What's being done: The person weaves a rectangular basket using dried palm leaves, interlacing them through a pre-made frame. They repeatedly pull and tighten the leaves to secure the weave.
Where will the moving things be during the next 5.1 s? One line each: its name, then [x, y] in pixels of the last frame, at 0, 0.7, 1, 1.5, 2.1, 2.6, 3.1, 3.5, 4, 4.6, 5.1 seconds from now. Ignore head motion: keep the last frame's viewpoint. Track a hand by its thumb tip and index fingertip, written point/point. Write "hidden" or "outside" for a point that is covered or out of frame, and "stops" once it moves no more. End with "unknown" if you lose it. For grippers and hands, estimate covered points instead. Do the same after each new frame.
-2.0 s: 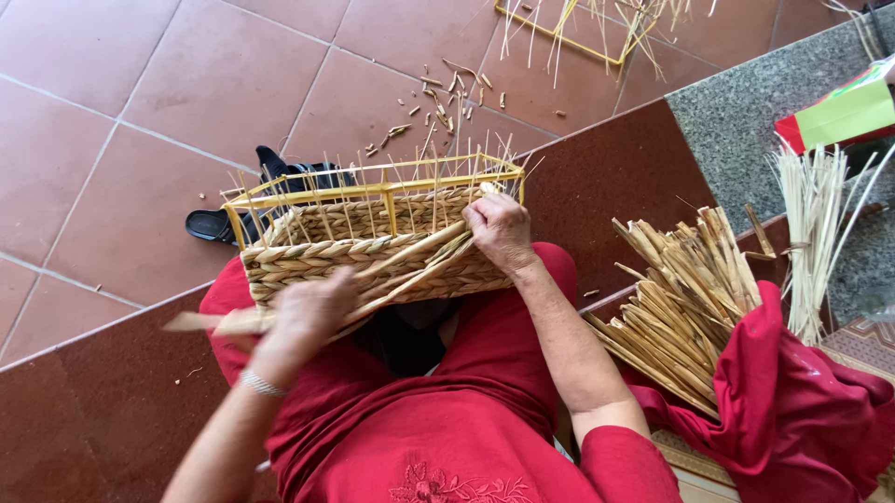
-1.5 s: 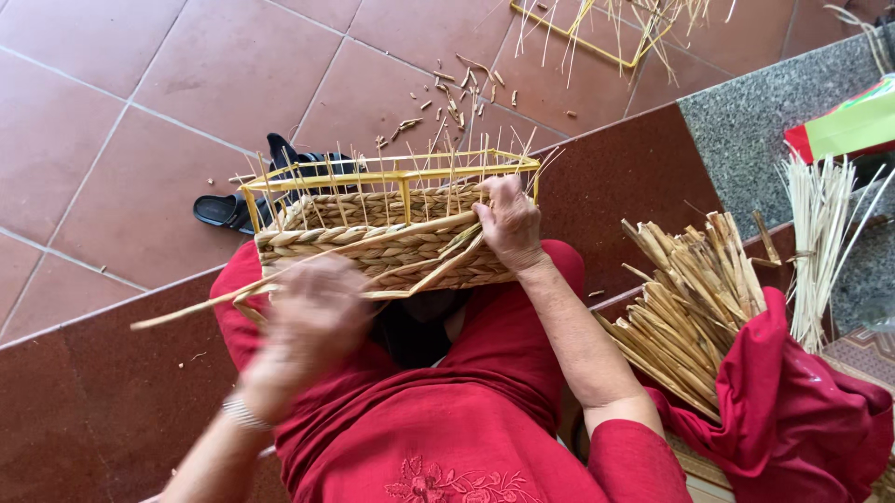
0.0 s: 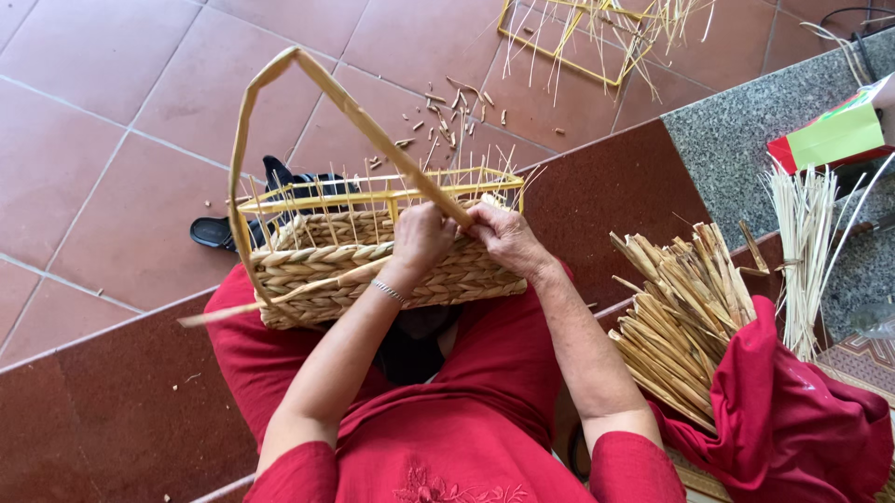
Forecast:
rectangular woven basket with yellow frame: [383, 251] [407, 255] [412, 254] [422, 251] [424, 248] [437, 249] [447, 249] [457, 248] stops
long pale dried leaf strand: [294, 56] [284, 186] [272, 188] [241, 263] [286, 275] [308, 278] [346, 307] [365, 309] [378, 304] [396, 308] [364, 299]
tan dried leaf strand: [315, 286] [403, 327] [415, 317] [391, 342] [410, 326] [428, 323] [444, 325] [454, 321] [451, 333] [390, 393] [459, 324]
left hand: [455, 213]/[451, 212] [403, 243]/[402, 225] [410, 286]/[408, 287] [299, 288]/[264, 281] [433, 271]/[421, 254] [427, 252]/[429, 237] [460, 250]/[457, 250] [465, 250]/[457, 251] [505, 261]/[499, 238] [512, 246]/[503, 241] [460, 259]/[453, 243]
right hand: [466, 228]/[460, 225] [471, 240]/[472, 237] [478, 228]/[483, 230] [484, 226]/[489, 207] [472, 240]/[468, 228] [482, 240]/[476, 232] [487, 239]/[483, 229] [492, 241]/[493, 237] [499, 242]/[498, 238] [510, 244]/[504, 239] [518, 247]/[514, 240]

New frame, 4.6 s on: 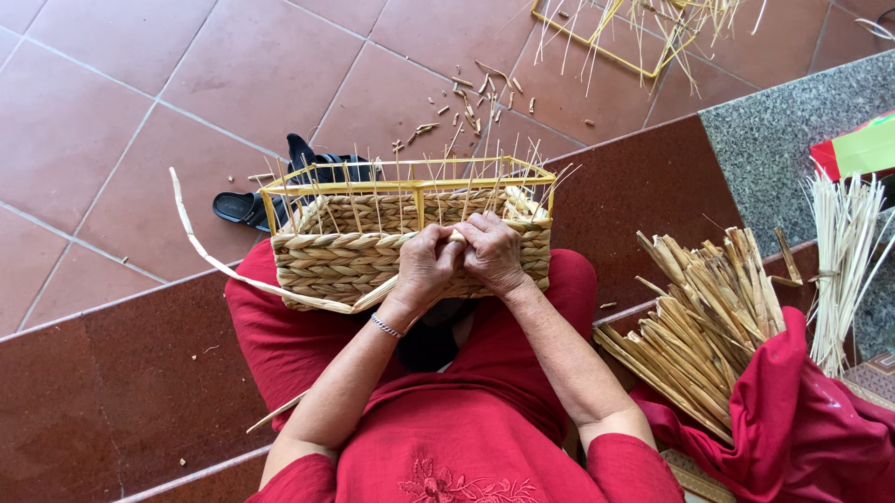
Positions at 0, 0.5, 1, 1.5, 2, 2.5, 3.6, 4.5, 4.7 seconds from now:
rectangular woven basket with yellow frame: [408, 235] [399, 237] [388, 240] [391, 241] [386, 244] [388, 242] stops
long pale dried leaf strand: [315, 300] [271, 287] [260, 272] [289, 262] [277, 267] [285, 266] [282, 314] [279, 312] [279, 288]
tan dried leaf strand: [294, 402] [390, 325] [382, 321] [407, 283] [300, 252] [333, 153] [317, 227] [320, 269] [310, 267]
left hand: [462, 235]/[453, 229] [399, 247]/[392, 228] [369, 248]/[360, 249] [419, 298]/[393, 264] [383, 239]/[392, 228] [422, 235]/[432, 212] [395, 248]/[397, 244] [391, 305]/[389, 278] [384, 274]/[383, 263]
right hand: [462, 233]/[455, 226] [469, 237]/[463, 228] [458, 221]/[458, 214] [454, 211]/[463, 200] [456, 247]/[442, 222] [463, 230]/[461, 223] [451, 229]/[453, 232] [441, 219]/[434, 221] [449, 234]/[432, 224]

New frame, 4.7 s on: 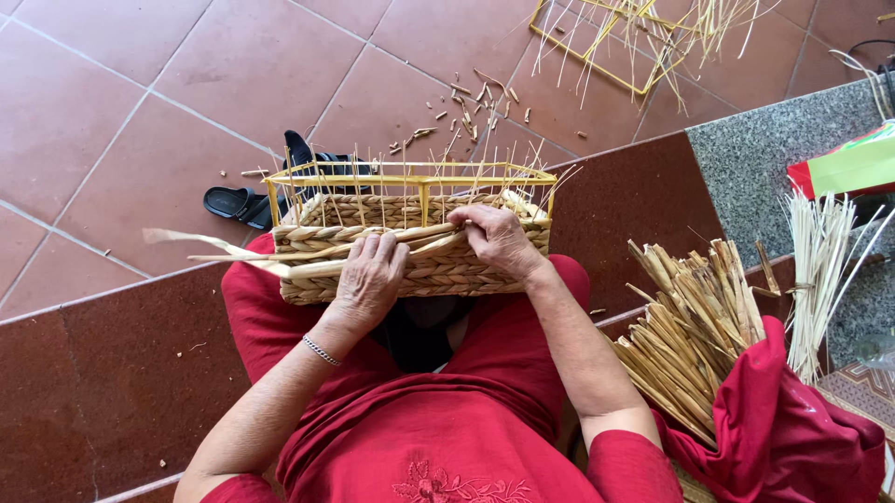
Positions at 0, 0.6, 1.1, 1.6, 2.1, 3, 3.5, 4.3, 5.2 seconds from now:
rectangular woven basket with yellow frame: [411, 235] [414, 234] [414, 236] [423, 235] [416, 232] [422, 227] [423, 227] stops
long pale dried leaf strand: [296, 271] [319, 225] [303, 198] [291, 244] [282, 274] [294, 251] [291, 269] [287, 276] [301, 279]
tan dried leaf strand: [329, 251] [301, 231] [311, 244] [332, 268] [381, 263] [366, 130] [443, 115] [501, 170] [454, 201]
left hand: [399, 263]/[399, 251] [432, 258]/[444, 234] [436, 200]/[446, 204] [421, 239]/[423, 213] [386, 239]/[377, 233] [437, 221]/[446, 214] [436, 199]/[448, 189] [411, 203]/[416, 175] [397, 205]/[396, 217]
right hand: [466, 225]/[451, 214] [464, 225]/[461, 216] [463, 218]/[457, 211] [459, 224]/[454, 220] [452, 204]/[457, 190] [441, 210]/[442, 201] [441, 193]/[442, 194] [444, 206]/[438, 184] [554, 202]/[559, 203]

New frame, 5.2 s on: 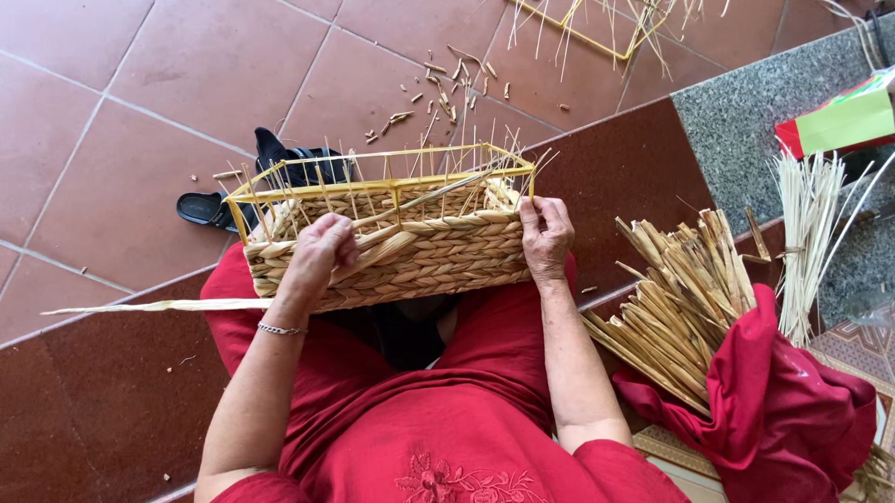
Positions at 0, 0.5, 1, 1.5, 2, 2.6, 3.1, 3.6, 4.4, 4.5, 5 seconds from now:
rectangular woven basket with yellow frame: [389, 235] [385, 230] [390, 233] [399, 220] [396, 225] [399, 229] [401, 225] [406, 226] [413, 226] stops
long pale dried leaf strand: [252, 303] [247, 304] [250, 303] [280, 284] [244, 307] [260, 197] [286, 209] [246, 256] [270, 259] [270, 255] [269, 274]
tan dried leaf strand: [413, 204] [409, 202] [390, 212] [270, 247] [285, 248] [282, 265] [273, 252] [333, 290] [289, 252] [278, 216] [290, 194]
left hand: [352, 214]/[351, 227] [353, 216]/[364, 228] [350, 226]/[347, 229] [250, 226]/[251, 221] [322, 280]/[319, 276] [374, 247]/[379, 220] [381, 218]/[389, 222] [334, 226]/[328, 224] [376, 238]/[377, 224] [375, 233]/[379, 213] [385, 192]/[385, 190]
right hand: [520, 196]/[527, 196] [488, 217]/[488, 206] [494, 221]/[490, 211] [471, 214]/[474, 204] [406, 216]/[394, 203] [406, 221]/[401, 215] [405, 206]/[400, 199] [396, 213]/[398, 210] [402, 233]/[392, 220] [396, 220]/[394, 213] [403, 214]/[396, 205]

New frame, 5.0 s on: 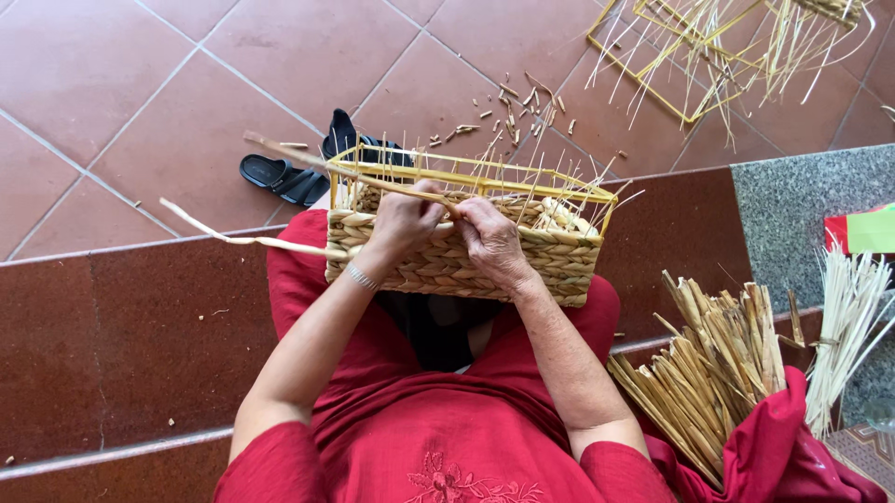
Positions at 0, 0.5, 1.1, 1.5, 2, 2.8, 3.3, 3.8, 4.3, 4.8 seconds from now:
rectangular woven basket with yellow frame: [466, 231] [471, 234] [469, 235] [487, 240] [495, 239] [510, 252] [562, 257] [547, 248] [529, 236] [531, 238]
long pale dried leaf strand: [308, 249] [304, 285] [337, 289] [351, 302] [383, 316] [404, 328] [412, 325] [418, 308] [382, 297] [387, 303]
tan dried leaf strand: [350, 173] [335, 155] [362, 223] [376, 239] [400, 259] [417, 272] [461, 284] [442, 266] [401, 256] [402, 260]
dried leaf strand with curled tip: hidden hidden hidden hidden hidden [688, 378] [608, 361] [487, 312] [365, 262] [374, 265]
left hand: [443, 193]/[442, 192] [411, 227]/[411, 200] [381, 223]/[351, 225] [386, 242]/[357, 246] [400, 266]/[382, 271] [408, 276]/[402, 273] [447, 280]/[461, 266] unknown
right hand: [457, 219]/[453, 209] [449, 231]/[448, 226] [587, 242]/[596, 235] [608, 262]/[619, 245] [691, 329]/[692, 334] [681, 371]/[685, 373] [525, 335]/[531, 323] [535, 265]/[537, 246] [512, 254]/[515, 250] [514, 248]/[516, 243]

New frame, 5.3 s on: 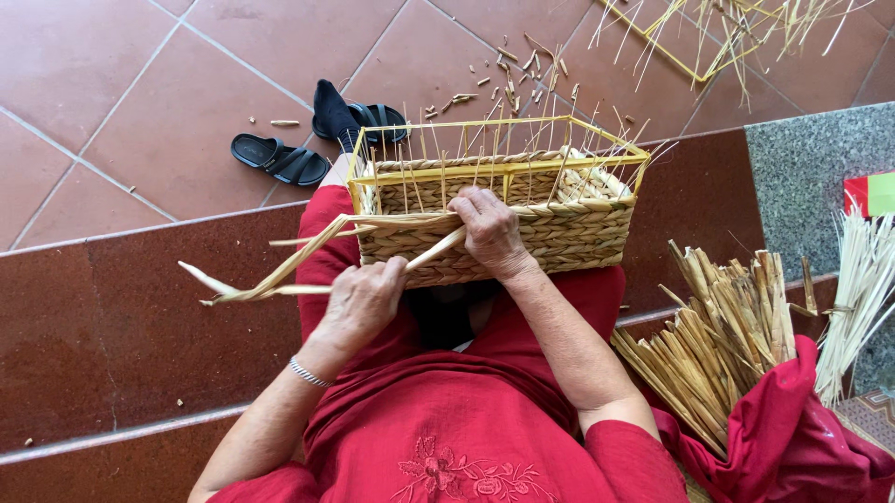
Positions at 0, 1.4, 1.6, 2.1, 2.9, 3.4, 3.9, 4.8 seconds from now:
long pale dried leaf strand: [322, 289] [341, 169] [330, 146] [303, 296] [324, 251] [329, 247] [310, 260] [316, 304]
tan dried leaf strand: [352, 233] [352, 266] [382, 251] [397, 256] [455, 175] [464, 99] [473, 103] [469, 105]
dried leaf strand with curled tip: [319, 240] [311, 307] [297, 311] [370, 292] [306, 317] [311, 286] [296, 208] [329, 229]
left hand: [404, 272]/[396, 273] [439, 246]/[445, 230] [389, 221]/[396, 195] [378, 252]/[368, 253] [426, 220]/[434, 193] [390, 269]/[387, 268] [385, 237]/[391, 226] [430, 256]/[427, 236]
right hand: [467, 204]/[455, 202] [455, 206]/[451, 207] [455, 218]/[449, 213] [453, 202]/[457, 206] [451, 213]/[467, 194] [450, 202]/[441, 202] [444, 218]/[439, 207] [433, 219]/[432, 217]

